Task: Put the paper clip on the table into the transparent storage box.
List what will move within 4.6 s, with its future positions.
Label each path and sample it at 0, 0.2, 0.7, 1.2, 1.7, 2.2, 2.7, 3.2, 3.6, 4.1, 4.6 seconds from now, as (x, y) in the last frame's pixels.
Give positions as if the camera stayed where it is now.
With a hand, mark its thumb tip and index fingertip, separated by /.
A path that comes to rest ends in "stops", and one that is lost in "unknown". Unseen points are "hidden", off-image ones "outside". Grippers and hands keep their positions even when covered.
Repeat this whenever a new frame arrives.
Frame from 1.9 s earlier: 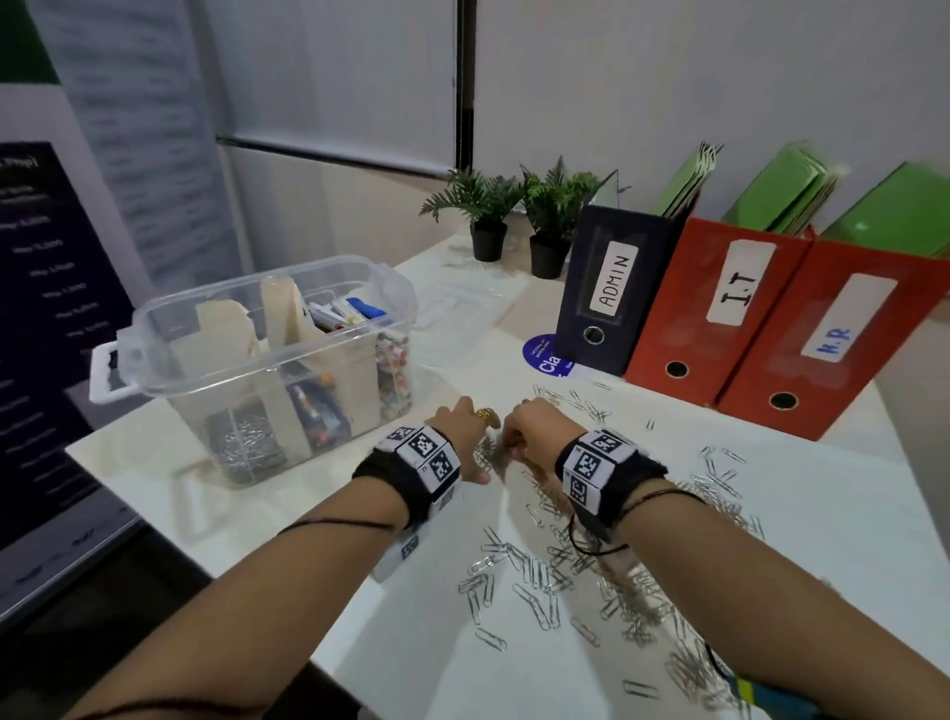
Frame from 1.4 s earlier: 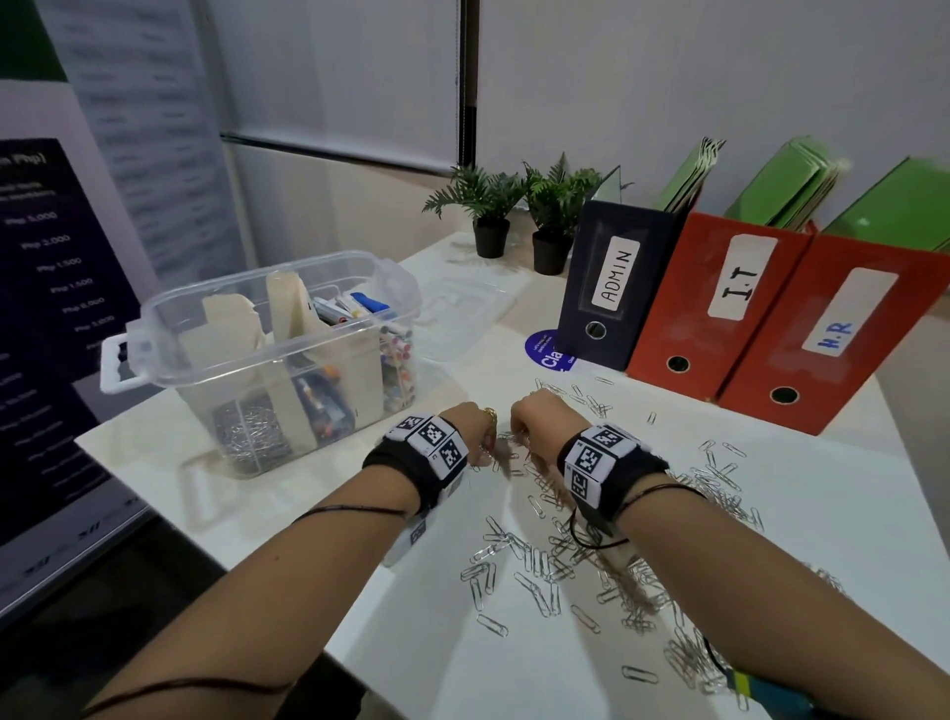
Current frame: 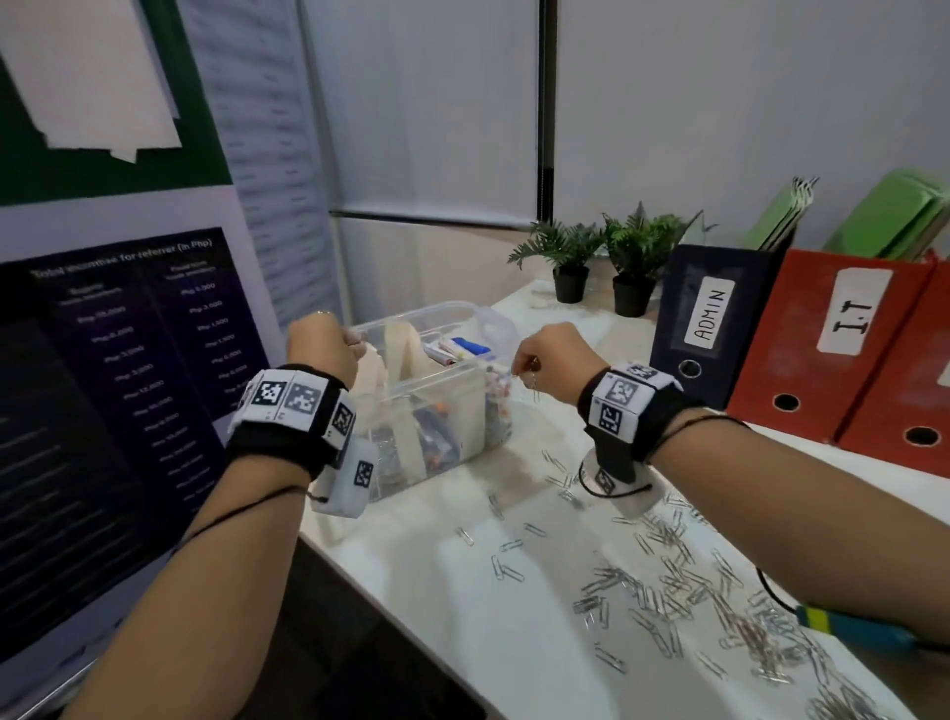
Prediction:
bunch of silver paper clips: (530, 380) (469, 335) (356, 378) hidden hidden hidden hidden hidden hidden hidden hidden
bunch of silver paper clips: hidden hidden hidden hidden hidden hidden hidden (718, 553) (706, 559) (663, 518) (594, 446)
bunch of silver paper clips: hidden hidden hidden hidden hidden hidden hidden (773, 569) (775, 575) (750, 560) (721, 500)
left hand: (350, 343)/(348, 349) (339, 373)/(353, 358) (321, 386)/(314, 344) (401, 407)/(394, 348) (555, 585)/(532, 535) (641, 631)/(622, 550) (709, 606)/(682, 549) (718, 574)/(725, 530) (707, 568)/(697, 553) (668, 513)/(665, 502) (601, 444)/(595, 440)
right hand: (524, 368)/(513, 368) (466, 330)/(452, 331) (348, 386)/(348, 370) (482, 386)/(473, 377) (711, 572)/(727, 571) (737, 573)/(718, 529) (836, 604)/(837, 614) (787, 582)/(775, 543) (799, 581)/(782, 576) (760, 576)/(747, 544) (724, 506)/(708, 488)

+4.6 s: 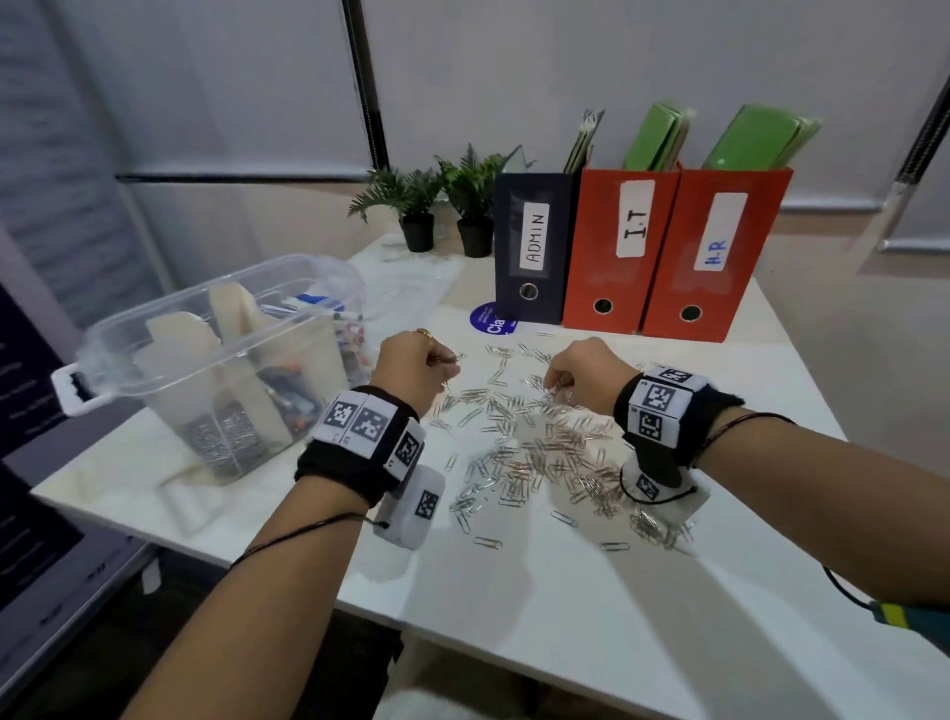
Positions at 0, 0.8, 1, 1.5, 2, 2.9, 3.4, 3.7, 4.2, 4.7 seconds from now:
bunch of silver paper clips: (447, 367) (144, 341) hidden hidden hidden hidden hidden hidden hidden hidden
bunch of silver paper clips: (557, 389) (173, 311) hidden hidden hidden hidden hidden hidden hidden hidden
bunch of silver paper clips: hidden hidden hidden hidden hidden (516, 470) (538, 472) (540, 468) (537, 465) (500, 405)
bunch of silver paper clips: hidden hidden hidden hidden hidden (612, 486) (571, 477) (558, 474) (565, 473) (561, 449)
left hand: (452, 363)/(447, 361) (147, 352)/(142, 334) (126, 356)/(115, 319) (151, 329)/(153, 289) (176, 318)/(176, 292) (472, 496)/(497, 448) (521, 476)/(536, 445) (537, 479)/(529, 461) (537, 472)/(535, 455) (505, 401)/(492, 393)
right hand: (559, 393)/(547, 382) (172, 313)/(168, 296) (170, 347)/(164, 317) (216, 324)/(183, 295) (232, 323)/(232, 293) (627, 503)/(629, 485) (574, 488)/(564, 449) (571, 480)/(559, 467) (584, 462)/(574, 472) (569, 439)/(549, 440)

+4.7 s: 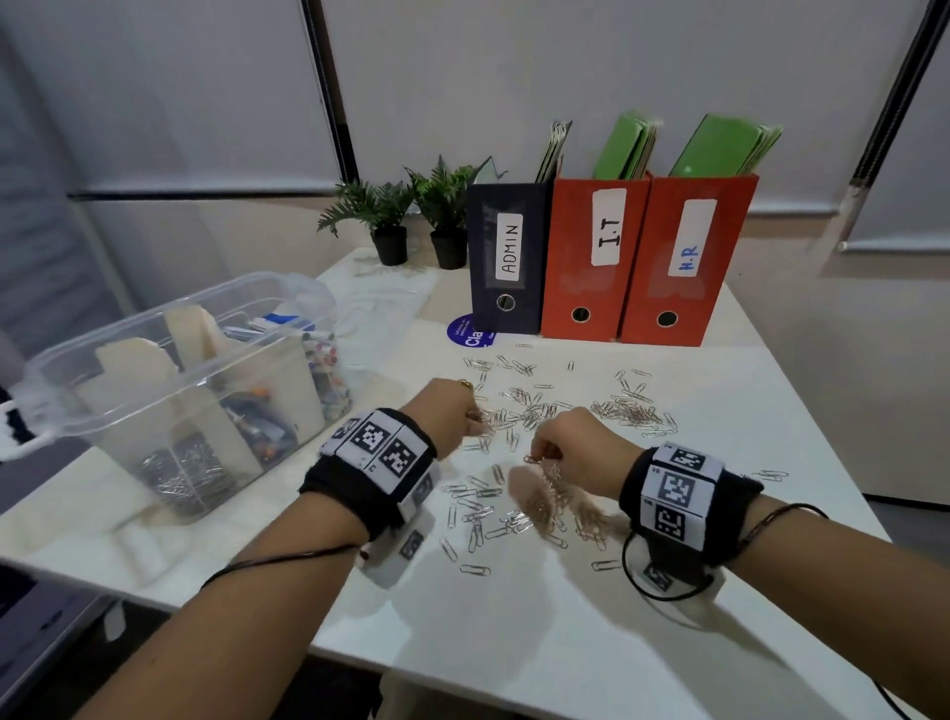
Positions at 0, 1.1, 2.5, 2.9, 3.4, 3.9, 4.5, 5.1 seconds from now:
bunch of silver paper clips: (481, 422) (90, 383) hidden hidden hidden hidden hidden hidden
bunch of silver paper clips: (546, 465) (115, 367) hidden hidden hidden hidden hidden hidden
bunch of silver paper clips: hidden hidden hidden hidden hidden hidden (408, 455) (448, 446)
left hand: (486, 418)/(473, 409) (108, 382)/(69, 355) (309, 468)/(298, 461) (305, 495)/(288, 490) (328, 499)/(298, 466) (422, 532)/(391, 475) (374, 518)/(380, 414) (467, 472)/(444, 414)
right hand: (554, 454)/(533, 456) (103, 368)/(112, 356) (447, 451)/(450, 462) (368, 425)/(364, 414) (396, 438)/(378, 439) (425, 447)/(412, 434) (485, 383)/(497, 362) (500, 418)/(479, 410)

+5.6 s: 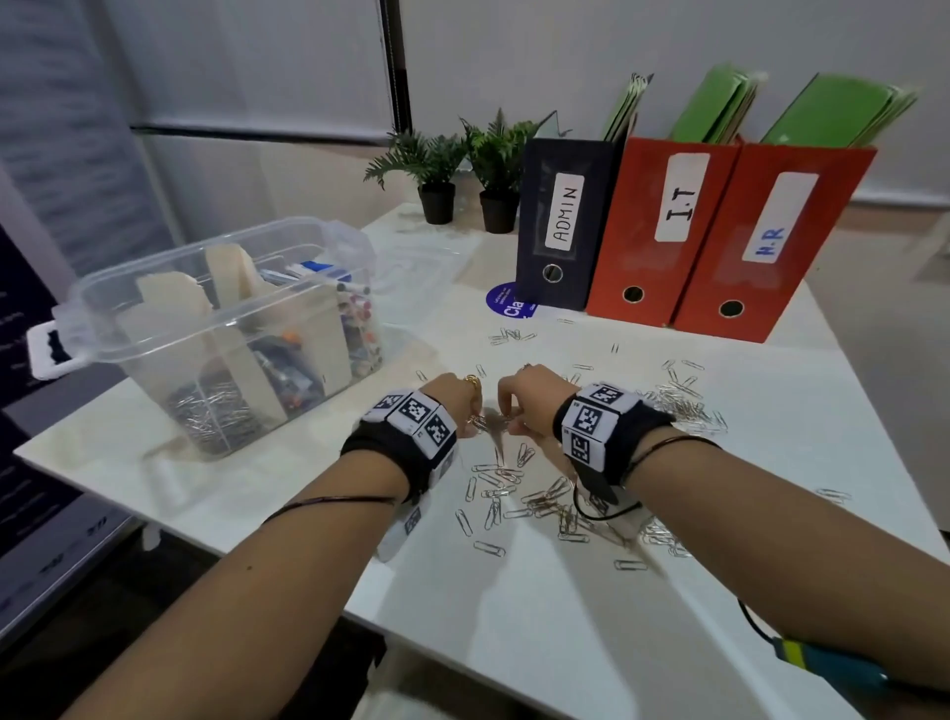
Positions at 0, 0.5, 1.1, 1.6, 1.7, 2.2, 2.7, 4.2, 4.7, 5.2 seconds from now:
bunch of silver paper clips: (478, 422) (474, 418) (335, 279) (144, 304) (136, 304) hidden hidden hidden hidden hidden
bunch of silver paper clips: (509, 419) (509, 410) (494, 354) (195, 259) (179, 277) hidden hidden hidden hidden hidden
bunch of silver paper clips: hidden hidden hidden hidden hidden hidden hidden (505, 460) (525, 462) (517, 453)
left hand: (469, 427)/(471, 405) (473, 413)/(469, 412) (335, 278)/(338, 281) (162, 311)/(151, 299) (157, 319)/(142, 287) (119, 296)/(140, 241) (422, 483)/(432, 426) (526, 495)/(477, 449) (549, 518)/(528, 442) (501, 457)/(509, 440)
right hand: (514, 420)/(505, 401) (523, 397)/(528, 408) (485, 336)/(476, 339) (175, 234)/(179, 238) (159, 256)/(171, 258) (169, 291)/(174, 278) (515, 438)/(508, 413) (569, 449)/(549, 443) (562, 463)/(548, 443) (564, 450)/(546, 437)

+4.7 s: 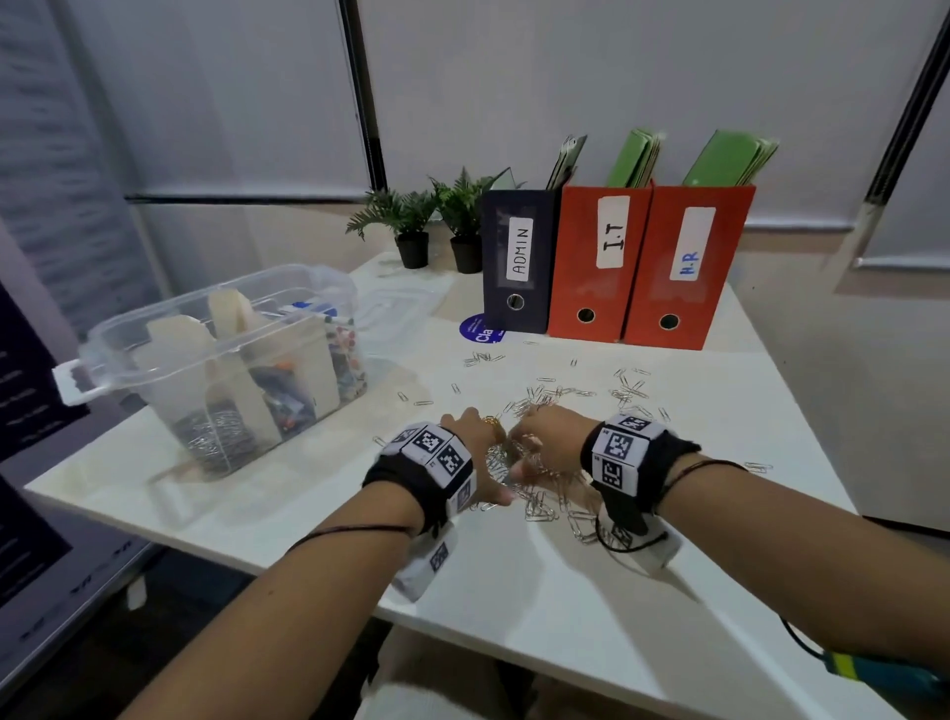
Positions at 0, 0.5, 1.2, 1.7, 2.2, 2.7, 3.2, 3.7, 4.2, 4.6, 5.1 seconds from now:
bunch of silver paper clips: (496, 460) (490, 456) (462, 410) (188, 289) (124, 335) hidden hidden hidden hidden hidden hidden
bunch of silver paper clips: (520, 450) (520, 452) (526, 430) (283, 301) (168, 345) hidden hidden hidden hidden hidden hidden
left hand: (518, 505)/(498, 444) (476, 460)/(483, 446) (463, 401)/(467, 396) (194, 291)/(185, 290) (149, 337)/(129, 346) (164, 298)/(163, 287) (472, 510)/(466, 439) (492, 539)/(441, 427) (496, 426)/(429, 383) (474, 405)/(416, 384) (477, 399)/(438, 370)
right hand: (527, 458)/(516, 444) (528, 447)/(514, 439) (534, 426)/(518, 428) (269, 302)/(272, 294) (182, 345)/(166, 342) (206, 315)/(204, 303) (560, 474)/(542, 434) (536, 464)/(545, 411) (551, 398)/(545, 368) (510, 391)/(493, 360) (487, 381)/(471, 369)

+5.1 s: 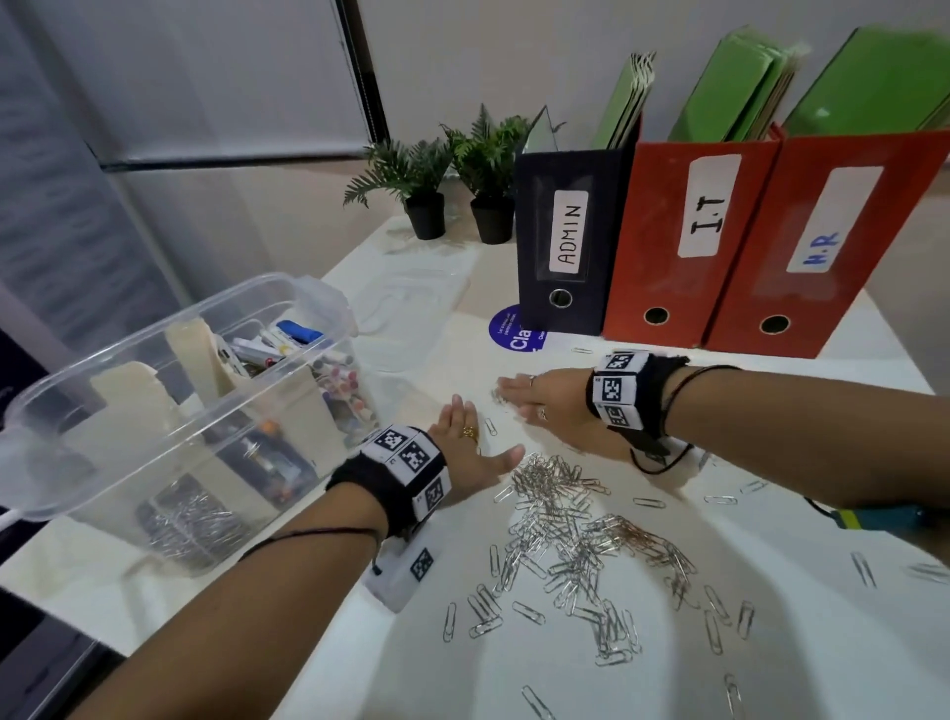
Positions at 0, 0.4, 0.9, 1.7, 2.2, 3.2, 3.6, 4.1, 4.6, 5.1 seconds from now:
bunch of silver paper clips: hidden hidden (534, 527) (529, 559) (534, 549) (486, 476) (181, 356) (100, 419) (88, 416) hidden
bunch of silver paper clips: hidden hidden (583, 499) (570, 534) (574, 519) (524, 460) (295, 390) (114, 429) (104, 432) hidden
left hand: (520, 449)/(467, 401) (582, 441)/(521, 410) (558, 565)/(538, 464) (567, 625)/(530, 511) (543, 568)/(520, 509) (485, 475)/(479, 461) (183, 354)/(181, 354) (85, 427)/(74, 427) (67, 415)/(78, 380) (46, 454)/(81, 399)
right hand: (530, 414)/(508, 393) (583, 481)/(547, 470) (603, 430)/(595, 434) (573, 506)/(551, 507) (599, 487)/(584, 499) (534, 453)/(519, 448) (294, 377)/(291, 375) (116, 430)/(127, 418) (113, 413)/(111, 405) (131, 423)/(103, 410)

